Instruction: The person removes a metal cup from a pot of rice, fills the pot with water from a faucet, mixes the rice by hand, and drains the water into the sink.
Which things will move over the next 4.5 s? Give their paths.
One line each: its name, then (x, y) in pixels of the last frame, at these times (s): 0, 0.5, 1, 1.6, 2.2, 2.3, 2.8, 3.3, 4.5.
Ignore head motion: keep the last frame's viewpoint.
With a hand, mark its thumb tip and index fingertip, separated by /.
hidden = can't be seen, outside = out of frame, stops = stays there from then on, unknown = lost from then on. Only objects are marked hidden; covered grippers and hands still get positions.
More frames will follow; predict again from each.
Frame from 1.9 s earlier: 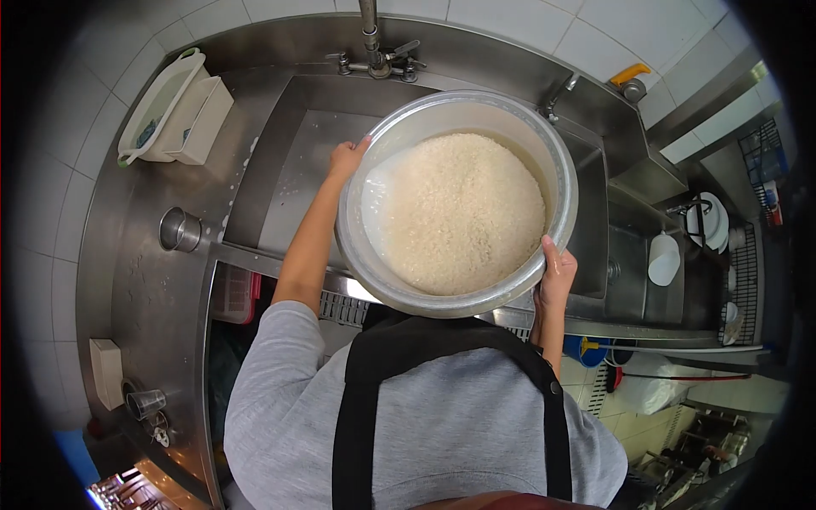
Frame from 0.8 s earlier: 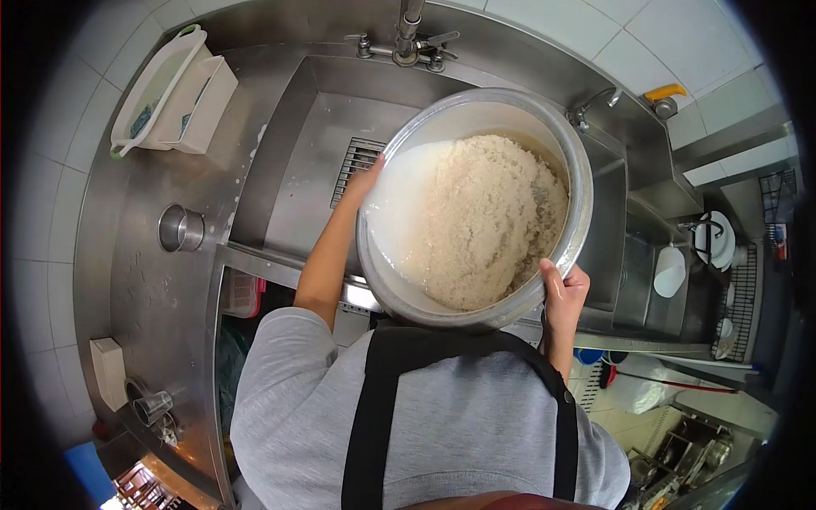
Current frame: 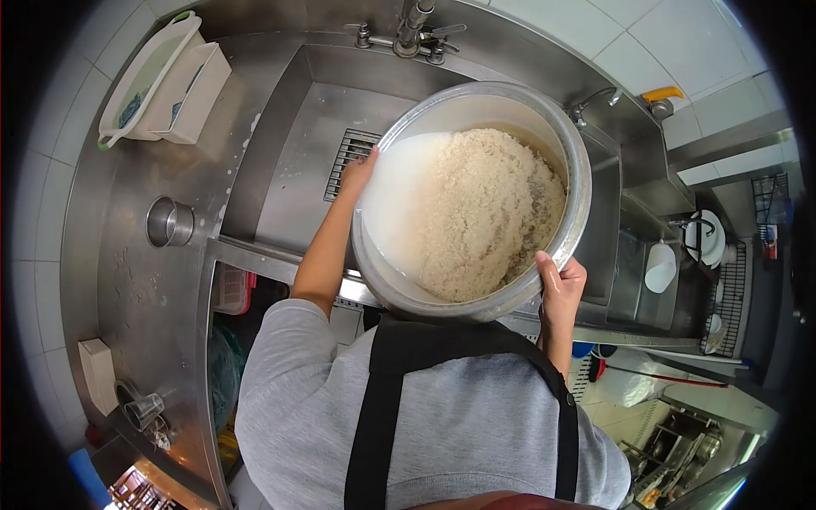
left hand: (376, 149)/(362, 163) (373, 148)/(367, 167) (372, 147)/(374, 171) (375, 148)/(377, 171) (375, 147)/(379, 169) (377, 147)/(378, 170) (376, 148)/(379, 174) (375, 149)/(380, 175) (376, 146)/(375, 169)
right hand: (541, 253)/(538, 262) (533, 249)/(532, 255) (527, 246)/(525, 255) (522, 247)/(523, 258) (520, 255)/(519, 258) unknown

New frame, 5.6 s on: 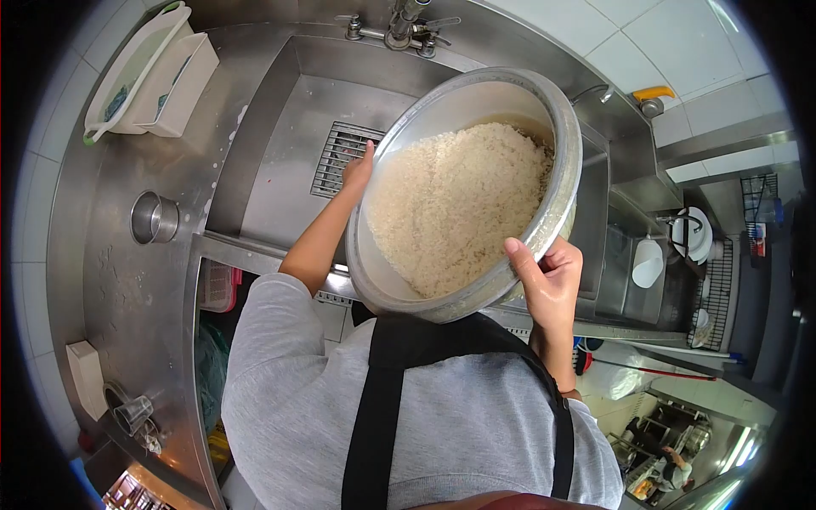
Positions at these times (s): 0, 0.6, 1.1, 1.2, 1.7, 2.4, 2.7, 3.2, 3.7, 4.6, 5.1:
large metal pot of rice: (464, 194) (464, 194) (464, 194) (464, 195) (467, 199) (466, 199) (465, 197) (465, 196) (467, 200) (488, 213) (490, 213)
left hand: (370, 142)/(372, 168) (370, 143)/(372, 168) (371, 142)/(373, 168) (371, 141)/(374, 167) (370, 138)/(365, 158) (375, 140)/(368, 156) (377, 142)/(369, 158) (373, 143)/(374, 162) (373, 141)/(374, 159) (397, 124)/(382, 131) (398, 137)/(381, 142)
right hand: (510, 242)/(512, 252) (508, 244)/(509, 248) (508, 244)/(509, 253) (508, 245)/(509, 254) (510, 265)/(511, 269) (505, 268)/(506, 272) (502, 263)/(504, 267) (500, 260)/(500, 262) (509, 270)/(510, 272) (571, 265)/(574, 267) (589, 184)/(594, 192)

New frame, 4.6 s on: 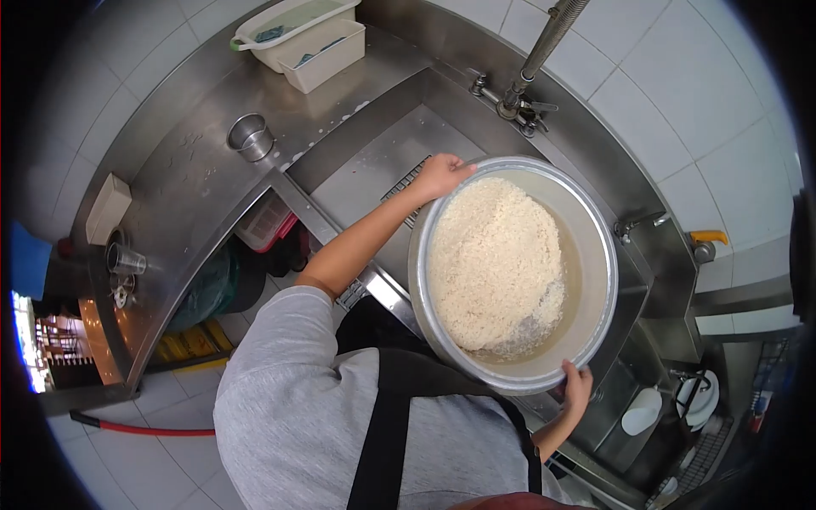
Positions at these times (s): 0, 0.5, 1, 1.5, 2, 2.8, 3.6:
large metal pot of rice: (514, 275) (516, 279) (522, 279) (520, 282) (516, 280) (515, 280) (247, 242)
left hand: (474, 168)/(461, 171) (470, 178)/(457, 178) (324, 151)/(279, 152) (456, 135)/(445, 129) (448, 189)/(455, 170) (430, 207)/(436, 224) (142, 249)/(157, 243)
right hand: (567, 359)/(568, 365) (615, 295)/(618, 307) (613, 296)/(615, 311) (614, 296)/(617, 309) (613, 295)/(616, 307) (614, 294)/(604, 292) (383, 144)/(380, 149)

